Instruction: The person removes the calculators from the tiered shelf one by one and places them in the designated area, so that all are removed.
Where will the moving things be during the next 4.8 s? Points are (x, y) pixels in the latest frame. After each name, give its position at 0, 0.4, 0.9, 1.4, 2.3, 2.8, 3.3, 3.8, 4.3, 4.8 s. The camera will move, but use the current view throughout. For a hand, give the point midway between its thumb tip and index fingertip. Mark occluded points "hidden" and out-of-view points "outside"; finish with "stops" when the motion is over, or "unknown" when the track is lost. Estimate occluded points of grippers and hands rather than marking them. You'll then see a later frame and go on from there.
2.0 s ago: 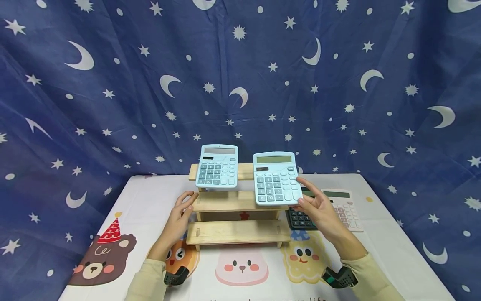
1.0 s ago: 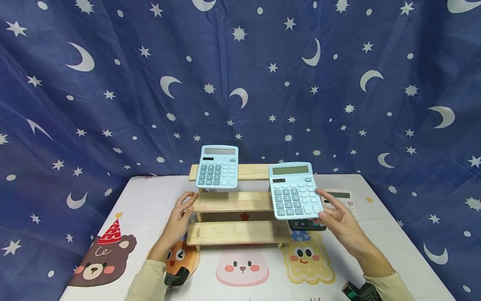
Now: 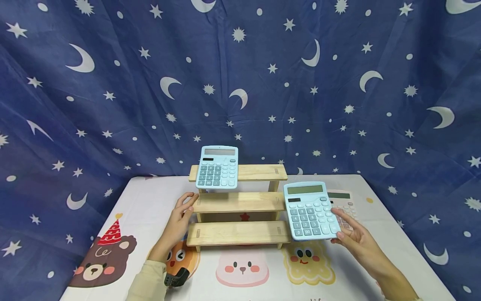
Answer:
light blue calculator: (311, 211) (312, 217) (313, 225) (316, 229) (320, 236) (316, 242) (318, 244) (319, 246) stops
right hand: (333, 220) (335, 226) (336, 233) (339, 238) (341, 244) (339, 250) (339, 251) (341, 253) (345, 252) (342, 244)

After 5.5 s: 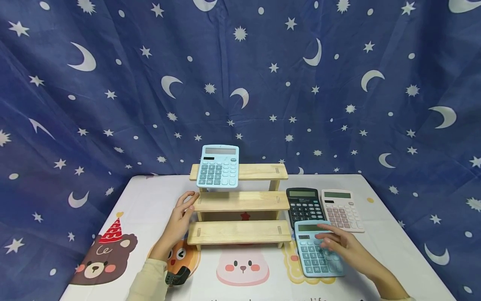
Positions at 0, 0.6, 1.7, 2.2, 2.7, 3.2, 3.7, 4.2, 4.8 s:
right hand: (320, 231) (297, 220) (263, 207) (250, 204) (242, 193) (235, 184) (232, 177) (232, 177) (236, 179)

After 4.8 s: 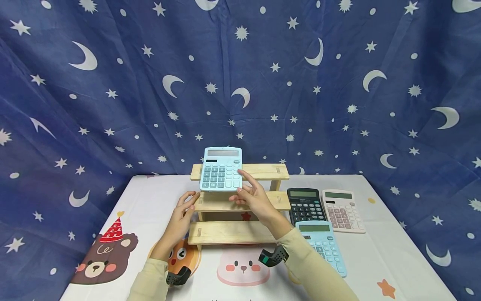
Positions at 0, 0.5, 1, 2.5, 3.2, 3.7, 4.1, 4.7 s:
light blue calculator: (222, 169) (225, 172) (229, 175) (247, 185) (266, 190) (278, 194) (287, 199) (302, 203)
right hand: (237, 179) (241, 182) (245, 185) (266, 196) (286, 202) (299, 207) (309, 212) (325, 216)

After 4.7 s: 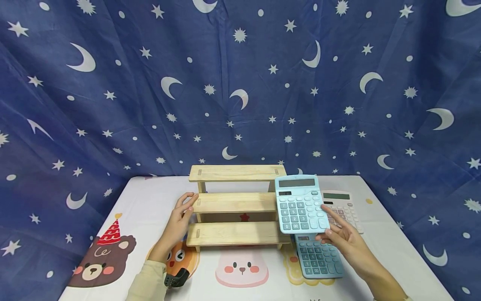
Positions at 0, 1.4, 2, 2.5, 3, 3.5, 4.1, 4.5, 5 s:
light blue calculator: (301, 204) (328, 208) (338, 214) (346, 222) (354, 229) (360, 235) (359, 244) stops
right hand: (323, 216) (351, 220) (361, 226) (368, 234) (378, 242) (381, 250) (383, 257) stops

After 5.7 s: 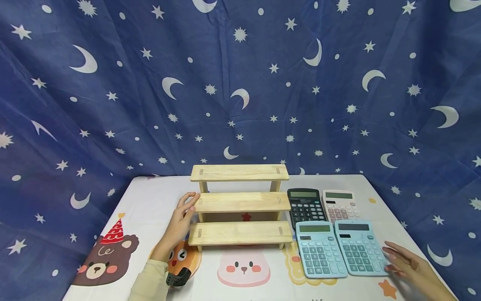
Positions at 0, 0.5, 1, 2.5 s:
right hand: (384, 247) (375, 240) (364, 232) (332, 214)

